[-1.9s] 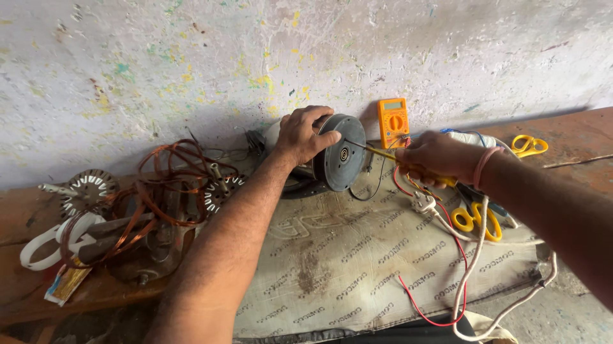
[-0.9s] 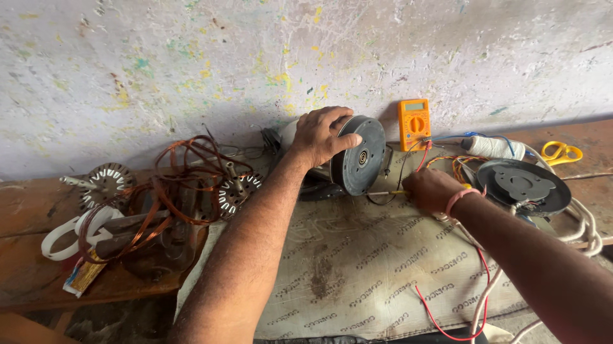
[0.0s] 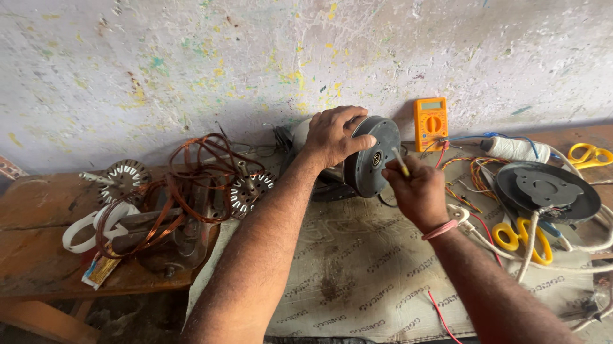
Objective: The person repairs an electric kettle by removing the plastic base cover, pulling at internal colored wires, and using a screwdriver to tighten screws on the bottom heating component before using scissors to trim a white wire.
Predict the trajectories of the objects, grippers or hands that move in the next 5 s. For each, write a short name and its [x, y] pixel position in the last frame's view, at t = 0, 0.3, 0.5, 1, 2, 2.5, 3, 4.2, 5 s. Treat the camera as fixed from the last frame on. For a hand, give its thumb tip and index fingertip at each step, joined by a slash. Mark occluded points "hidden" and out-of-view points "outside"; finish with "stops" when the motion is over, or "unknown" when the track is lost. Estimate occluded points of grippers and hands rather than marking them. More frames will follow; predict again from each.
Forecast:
yellow screwdriver: [404, 168] [388, 179] [391, 173] [387, 181] [376, 184] [369, 185] [378, 183] [375, 189] [431, 162]
right hand: [386, 174]/[390, 170] [374, 178]/[377, 174] [374, 175]/[377, 173] [374, 177]/[376, 172] [373, 173]/[380, 177] [375, 173]/[381, 176] [374, 175]/[379, 173] [374, 177]/[378, 175] [408, 162]/[413, 172]

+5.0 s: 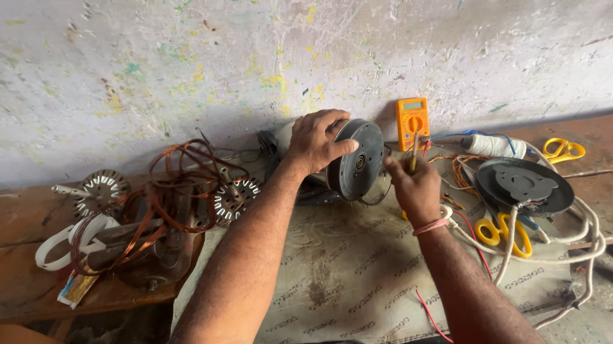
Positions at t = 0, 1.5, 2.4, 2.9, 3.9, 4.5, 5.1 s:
electric kettle: [333, 159] [327, 156] [327, 154] [327, 154] [325, 148] stops
yellow screwdriver: [414, 161] [427, 197] [420, 197] [426, 187] [420, 174] [423, 169] [422, 166]
left hand: [357, 145]/[346, 114] [361, 179]/[360, 124] [364, 174]/[350, 121] [361, 173]/[350, 122] [353, 142]/[331, 101] [356, 140]/[336, 109] [352, 140]/[334, 110]
right hand: [392, 161]/[398, 171] [438, 217]/[446, 208] [444, 214]/[448, 203] [449, 196]/[450, 188] [445, 191]/[452, 177] [450, 175]/[451, 164] [448, 171]/[444, 162]

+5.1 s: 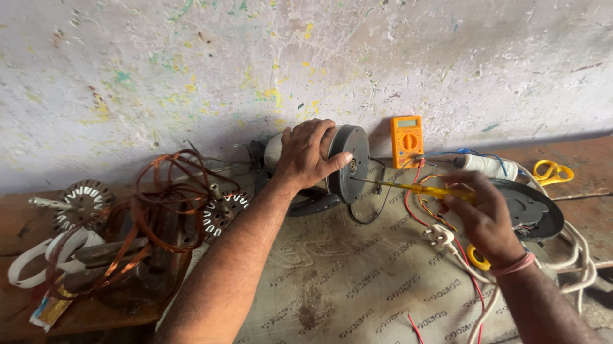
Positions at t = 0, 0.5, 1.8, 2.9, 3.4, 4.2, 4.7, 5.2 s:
yellow screwdriver: [420, 189] [417, 190] [415, 186] [442, 196] [420, 203] stops
round black kettle power base: [527, 207] [527, 207] [527, 207] [527, 207] [527, 207] [524, 175] [538, 190] [525, 187]
large yellow-handled scissors: [479, 255] [479, 255] [479, 255] [479, 255] [479, 255] [479, 255] [477, 245] [549, 210]
right hand: [446, 195]/[441, 185] [446, 190]/[445, 187] [445, 189]/[444, 181] [454, 198]/[462, 183] [462, 241]/[473, 212] [524, 198]/[540, 203] [464, 216]/[479, 211] [523, 178]/[527, 170]

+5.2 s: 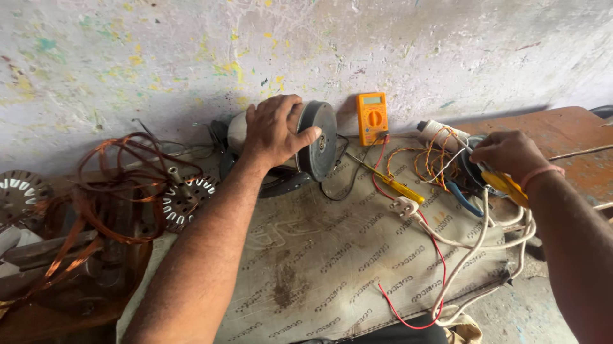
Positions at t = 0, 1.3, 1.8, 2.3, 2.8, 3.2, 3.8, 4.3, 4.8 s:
electric kettle: [285, 145] [286, 146] [287, 147] [286, 147] [286, 147] [287, 147] [297, 153] [282, 156] [306, 159]
yellow screwdriver: [388, 181] [394, 178] [421, 174] [412, 184] stops
round black kettle power base: [476, 164] [502, 180] stops
large yellow-handled scissors: [500, 182] [456, 200] stops
white plug with cord: [405, 206] [405, 206] [405, 206] [478, 157] [464, 170] [453, 180] [437, 194] stops
left hand: [318, 133]/[297, 102] [321, 136]/[298, 103] [319, 138]/[299, 104] [320, 139]/[299, 103] [320, 138]/[297, 105] [319, 139]/[298, 105] [321, 186]/[293, 151] [271, 203]/[279, 186] [297, 105]/[311, 93]
right hand: [474, 156]/[477, 149] [401, 186]/[407, 182] [411, 180]/[421, 167] [471, 154]/[473, 146] [412, 206]/[409, 205] [405, 213]/[400, 211] [340, 158]/[341, 159] [356, 158]/[357, 160] [366, 153]/[362, 158]

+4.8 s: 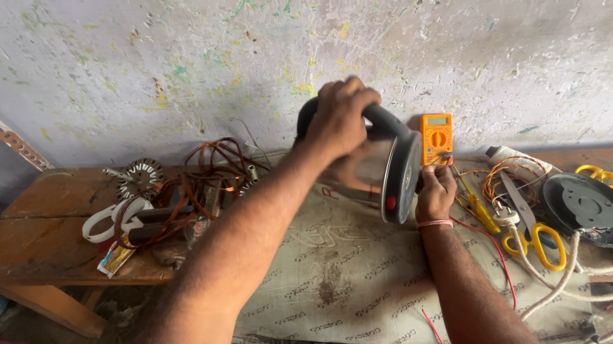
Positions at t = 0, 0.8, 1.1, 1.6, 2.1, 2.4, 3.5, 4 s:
electric kettle: [366, 164] [362, 158] [368, 158] [364, 160] [341, 146] [355, 147] [342, 150] [343, 148]
left hand: [362, 117]/[376, 106] [388, 157]/[365, 120] [387, 134]/[377, 123] [370, 129]/[372, 121] [332, 110]/[342, 107] [355, 116]/[357, 108] [346, 117]/[350, 112] [345, 116]/[349, 112]
right hand: [430, 167]/[425, 171] [404, 170]/[400, 175] [419, 162]/[422, 165] [416, 170]/[414, 167] [407, 167]/[408, 165] [409, 165]/[408, 163] [344, 153]/[345, 149] [340, 156]/[337, 146]

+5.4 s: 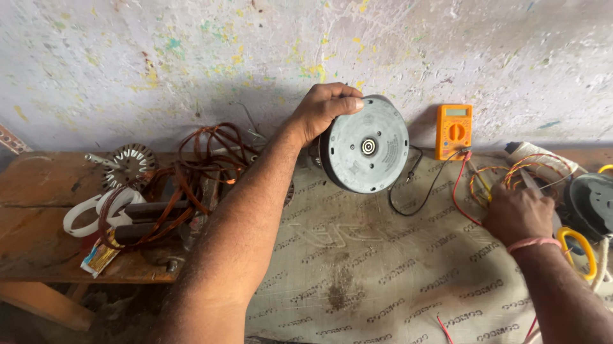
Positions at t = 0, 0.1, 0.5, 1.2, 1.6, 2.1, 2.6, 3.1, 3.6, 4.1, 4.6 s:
yellow screwdriver: [487, 191] [487, 193] [523, 157] [422, 176] [419, 176] [419, 175] [414, 170] [410, 163] [414, 166] [412, 166] [404, 157]
right hand: [493, 211]/[498, 200] [492, 210]/[497, 199] [526, 164]/[550, 153] [439, 188]/[454, 179] [436, 189]/[454, 175] [436, 187]/[455, 175] [428, 190]/[440, 165] [427, 179]/[430, 159] [435, 186]/[447, 164] [420, 188]/[421, 158] [427, 178]/[434, 160]

